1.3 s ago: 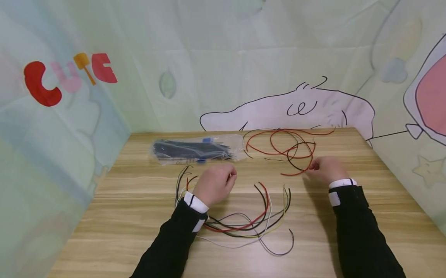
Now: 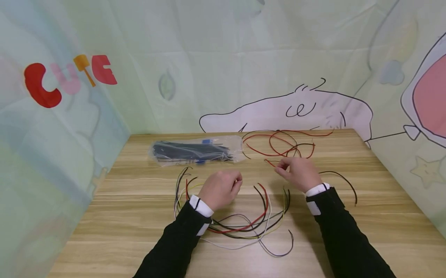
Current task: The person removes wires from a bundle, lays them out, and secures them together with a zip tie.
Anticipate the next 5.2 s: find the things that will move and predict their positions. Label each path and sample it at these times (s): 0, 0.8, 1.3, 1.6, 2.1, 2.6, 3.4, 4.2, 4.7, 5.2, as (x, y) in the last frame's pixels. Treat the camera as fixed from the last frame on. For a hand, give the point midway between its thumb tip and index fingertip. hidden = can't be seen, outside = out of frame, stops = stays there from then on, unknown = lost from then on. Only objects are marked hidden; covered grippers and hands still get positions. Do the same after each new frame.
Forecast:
red wire: (289, 141) (283, 154) (283, 154) (283, 154) (282, 154) (285, 159) (283, 163) (264, 162) (256, 157) (244, 171)
left hand: (246, 182) (251, 183) (250, 186) (248, 185) (246, 183) (241, 181) (222, 168) (190, 152) (233, 156) (233, 169)
right hand: (282, 171) (252, 185) (254, 187) (257, 186) (258, 184) (267, 180) (271, 175) (278, 172) (271, 168) (261, 176)

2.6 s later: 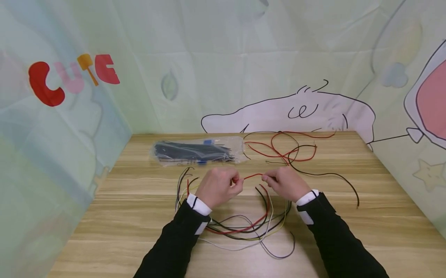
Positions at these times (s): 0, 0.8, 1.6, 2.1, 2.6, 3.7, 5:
red wire: (287, 161) (285, 164) (266, 163) (259, 158) (246, 172) (236, 182) (228, 238)
left hand: (243, 182) (224, 169) (193, 153) (235, 157) (236, 169) (191, 157) (188, 191)
right hand: (268, 181) (273, 176) (280, 173) (273, 169) (263, 177) (292, 167) (273, 197)

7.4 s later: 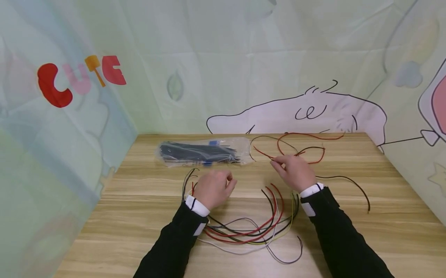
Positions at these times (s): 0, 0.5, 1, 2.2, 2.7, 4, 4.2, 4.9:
thin dark brown wire: (289, 144) (285, 154) (284, 154) (279, 158) (259, 172) (221, 157) (219, 157) (226, 195)
left hand: (239, 182) (255, 181) (253, 187) (236, 173) (182, 146) (135, 140) (131, 141) (163, 142)
right hand: (276, 163) (258, 183) (255, 188) (264, 180) (268, 179) (283, 170) (288, 167) (295, 164)

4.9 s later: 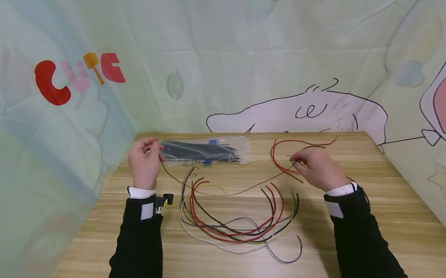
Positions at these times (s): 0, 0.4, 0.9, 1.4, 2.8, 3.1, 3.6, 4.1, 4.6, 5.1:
thin dark brown wire: (226, 195) (232, 224) (234, 233) stops
short red wire: (280, 167) (280, 167) (280, 167) (280, 167) (282, 167) (283, 165) (284, 160) (277, 164) (262, 172) (260, 177)
left hand: (163, 141) (192, 166) (193, 175) (194, 178) (238, 179) (238, 179) (238, 179) (239, 177) (238, 169) (250, 184)
right hand: (295, 163) (287, 182) (287, 187) (290, 181) (296, 177) (294, 172) (290, 166) (280, 163) (270, 176) (264, 176)

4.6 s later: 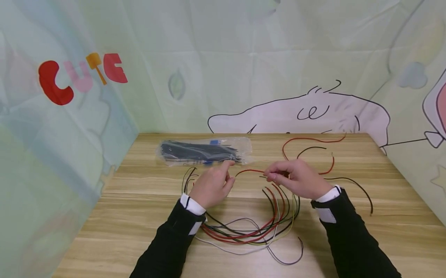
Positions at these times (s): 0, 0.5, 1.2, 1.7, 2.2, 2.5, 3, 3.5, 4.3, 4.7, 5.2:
short red wire: (264, 172) (262, 177) (257, 177) (253, 190) (252, 190) (252, 197) (239, 215) stops
long red wire: (283, 148) (283, 148) (283, 148) (283, 148) (283, 148) (283, 148) (283, 148) (283, 148) (283, 148) (287, 159) (299, 158)
left hand: (240, 170) (251, 185) (237, 181) (239, 186) (211, 177) (214, 174) (216, 172) (215, 171) (223, 186) (223, 196) (238, 191)
right hand: (271, 177) (266, 177) (271, 175) (259, 192) (264, 193) (263, 199) (254, 215) (255, 210) (315, 171) (309, 168) (318, 152)

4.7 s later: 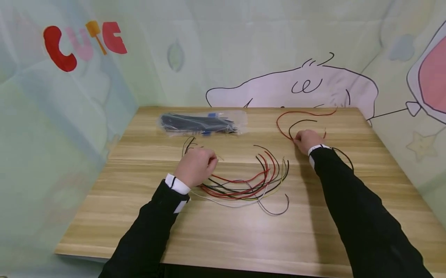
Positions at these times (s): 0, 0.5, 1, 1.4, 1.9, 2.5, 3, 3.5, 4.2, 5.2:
long red wire: (277, 122) (288, 117) (243, 135) (249, 158) (242, 172) (230, 165) (217, 160) (213, 158) (224, 171) (228, 191)
left hand: (221, 162) (234, 158) (240, 147) (241, 154) (249, 171) (214, 155) (181, 144) (161, 143) (178, 146) (194, 165)
right hand: (299, 141) (308, 125) (276, 138) (261, 156) (248, 169) (255, 168) (265, 164) (279, 156) (298, 150) (284, 166)

